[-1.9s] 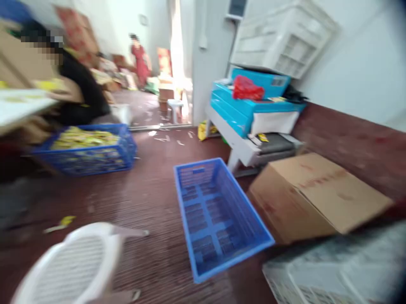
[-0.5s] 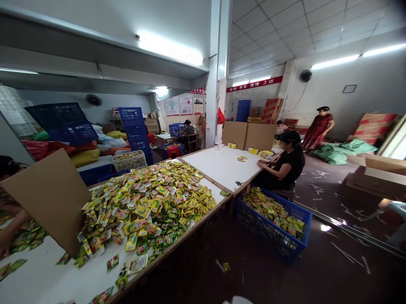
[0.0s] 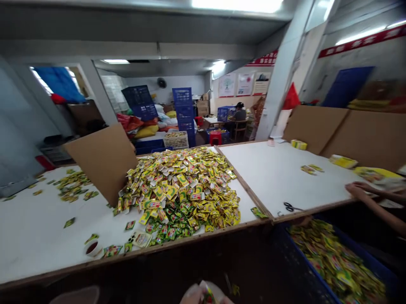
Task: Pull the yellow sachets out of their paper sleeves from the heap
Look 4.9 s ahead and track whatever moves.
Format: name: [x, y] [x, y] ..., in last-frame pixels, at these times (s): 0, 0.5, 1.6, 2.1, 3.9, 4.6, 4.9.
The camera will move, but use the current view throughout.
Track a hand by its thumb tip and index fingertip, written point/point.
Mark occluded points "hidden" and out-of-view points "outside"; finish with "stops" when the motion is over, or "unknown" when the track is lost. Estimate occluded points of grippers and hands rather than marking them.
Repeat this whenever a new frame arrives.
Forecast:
yellow paper sleeve: hidden [205, 208] [205, 206] [205, 206] [196, 225] [202, 224] [243, 191]

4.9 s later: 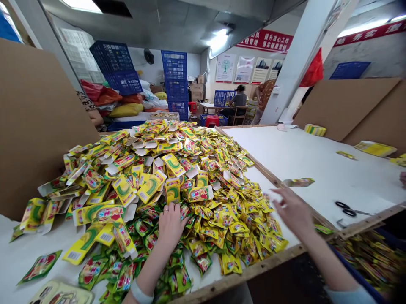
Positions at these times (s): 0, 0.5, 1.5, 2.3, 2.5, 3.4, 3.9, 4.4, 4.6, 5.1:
yellow paper sleeve: [299, 182] [325, 169] [325, 169] [325, 169] [325, 169] [325, 169] [325, 169] hidden hidden hidden
yellow paper sleeve: [202, 179] [202, 179] [203, 183] [205, 258] [219, 249] [326, 175] stops
yellow paper sleeve: hidden hidden hidden [204, 183] [204, 183] [204, 183] [204, 183] [207, 178] [207, 180] [216, 239]
bunch of yellow and green sachets: hidden [212, 224] [240, 216] [218, 243] hidden hidden hidden hidden hidden hidden
bunch of yellow and green sachets: hidden hidden hidden hidden hidden [214, 205] [197, 238] [234, 226] [244, 230] [221, 219]
left hand: [185, 214]/[183, 207] [183, 221]/[182, 216] [205, 202]/[205, 195] [216, 286]/[224, 249] [231, 278]/[231, 233] [173, 224]/[169, 220] [187, 224]/[190, 227] [214, 183]/[205, 176] [214, 186]/[205, 171] [230, 253]/[222, 235]
right hand: [273, 199]/[270, 193] [217, 221]/[213, 218] [236, 221]/[235, 213] [230, 249]/[224, 256] unknown

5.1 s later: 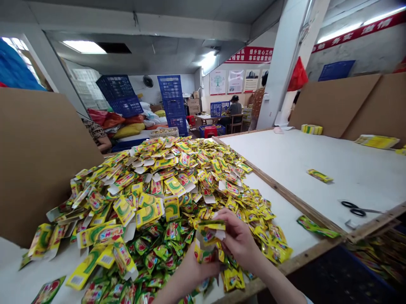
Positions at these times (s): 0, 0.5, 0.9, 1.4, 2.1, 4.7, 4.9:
yellow paper sleeve: [205, 249] [207, 271] [231, 269] [387, 173] stops
yellow paper sleeve: [171, 208] [171, 208] [171, 208] [171, 208] [171, 208] [227, 270] [263, 201]
bunch of yellow and green sachets: [211, 229] [218, 262] hidden hidden hidden hidden hidden
bunch of yellow and green sachets: hidden hidden hidden [203, 224] [195, 230] hidden hidden
left hand: [224, 265]/[217, 247] [220, 302]/[227, 271] [233, 300]/[226, 240] [184, 237]/[188, 230] [186, 234]/[185, 232] [235, 271]/[242, 243] [218, 241]/[218, 228]
right hand: [219, 230]/[216, 225] [232, 270]/[217, 269] [251, 258]/[245, 266] [217, 229]/[211, 217] [206, 231]/[204, 229] [243, 269]/[241, 277] [281, 208]/[272, 206]

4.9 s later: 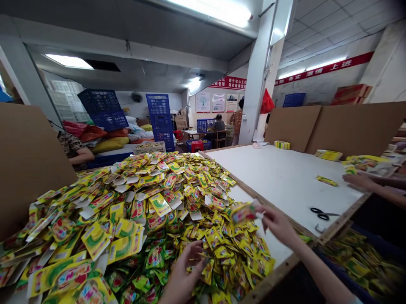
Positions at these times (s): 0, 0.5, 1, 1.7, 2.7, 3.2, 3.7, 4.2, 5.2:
yellow paper sleeve: [244, 213] [269, 179] stops
yellow paper sleeve: [126, 228] [126, 228] [126, 228] [126, 228] [146, 236] [167, 282] outside [265, 199] [287, 186]
bunch of yellow and green sachets: hidden hidden [213, 225] [178, 251] [205, 237] [182, 256] hidden hidden hidden
left hand: [203, 260]/[204, 246] [171, 246]/[176, 238] [164, 262]/[173, 251] [177, 259]/[179, 255] [159, 236]/[150, 223] [195, 292]/[191, 277] outside/[212, 299] [153, 276]/[157, 264] [166, 256]/[171, 256]
right hand: [259, 218]/[252, 217] [216, 218]/[219, 214] [216, 224]/[218, 224] [184, 255]/[187, 240] [202, 237]/[207, 230] [183, 262]/[176, 263] outside [243, 219]/[236, 211] [192, 263]/[189, 267]

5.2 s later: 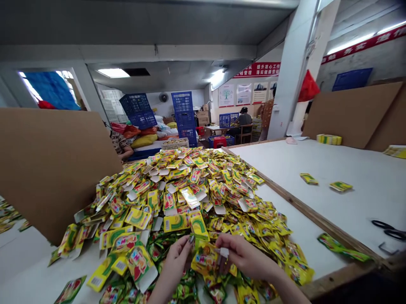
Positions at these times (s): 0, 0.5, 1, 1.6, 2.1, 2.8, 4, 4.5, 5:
yellow paper sleeve: [198, 225] [198, 225] [208, 233] [161, 279] outside outside [330, 202] hidden hidden
bunch of yellow and green sachets: [206, 258] [215, 251] [226, 250] [194, 247] hidden hidden hidden hidden hidden
bunch of yellow and green sachets: hidden hidden hidden hidden hidden hidden [196, 265] [184, 275] [181, 282]
left hand: [195, 239]/[199, 240] [205, 241]/[208, 243] [201, 231]/[198, 220] [181, 290]/[194, 279] outside outside [186, 251]/[193, 251] [179, 269]/[179, 259] [174, 278]/[174, 266]
right hand: [219, 250]/[217, 254] [217, 257]/[214, 249] [228, 250]/[222, 244] [192, 251]/[191, 241] outside outside [207, 257]/[206, 265] outside unknown

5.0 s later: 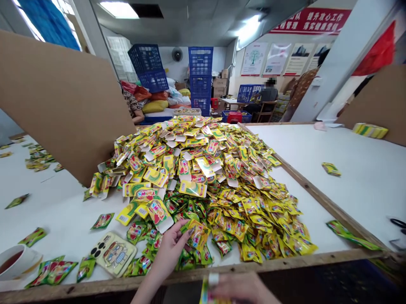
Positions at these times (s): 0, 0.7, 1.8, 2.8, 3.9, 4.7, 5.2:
yellow paper sleeve: [159, 214] [159, 214] [188, 236] [225, 278] [364, 178] stops
bunch of yellow and green sachets: [197, 234] [213, 227] [227, 224] hidden hidden hidden hidden
bunch of yellow and green sachets: hidden hidden hidden hidden [200, 221] [214, 222] [248, 226]
left hand: [192, 230]/[190, 221] [213, 233]/[216, 223] [197, 242]/[196, 235] outside/[239, 270] [195, 216]/[192, 213] [212, 224]/[212, 220] [195, 197]/[204, 182]

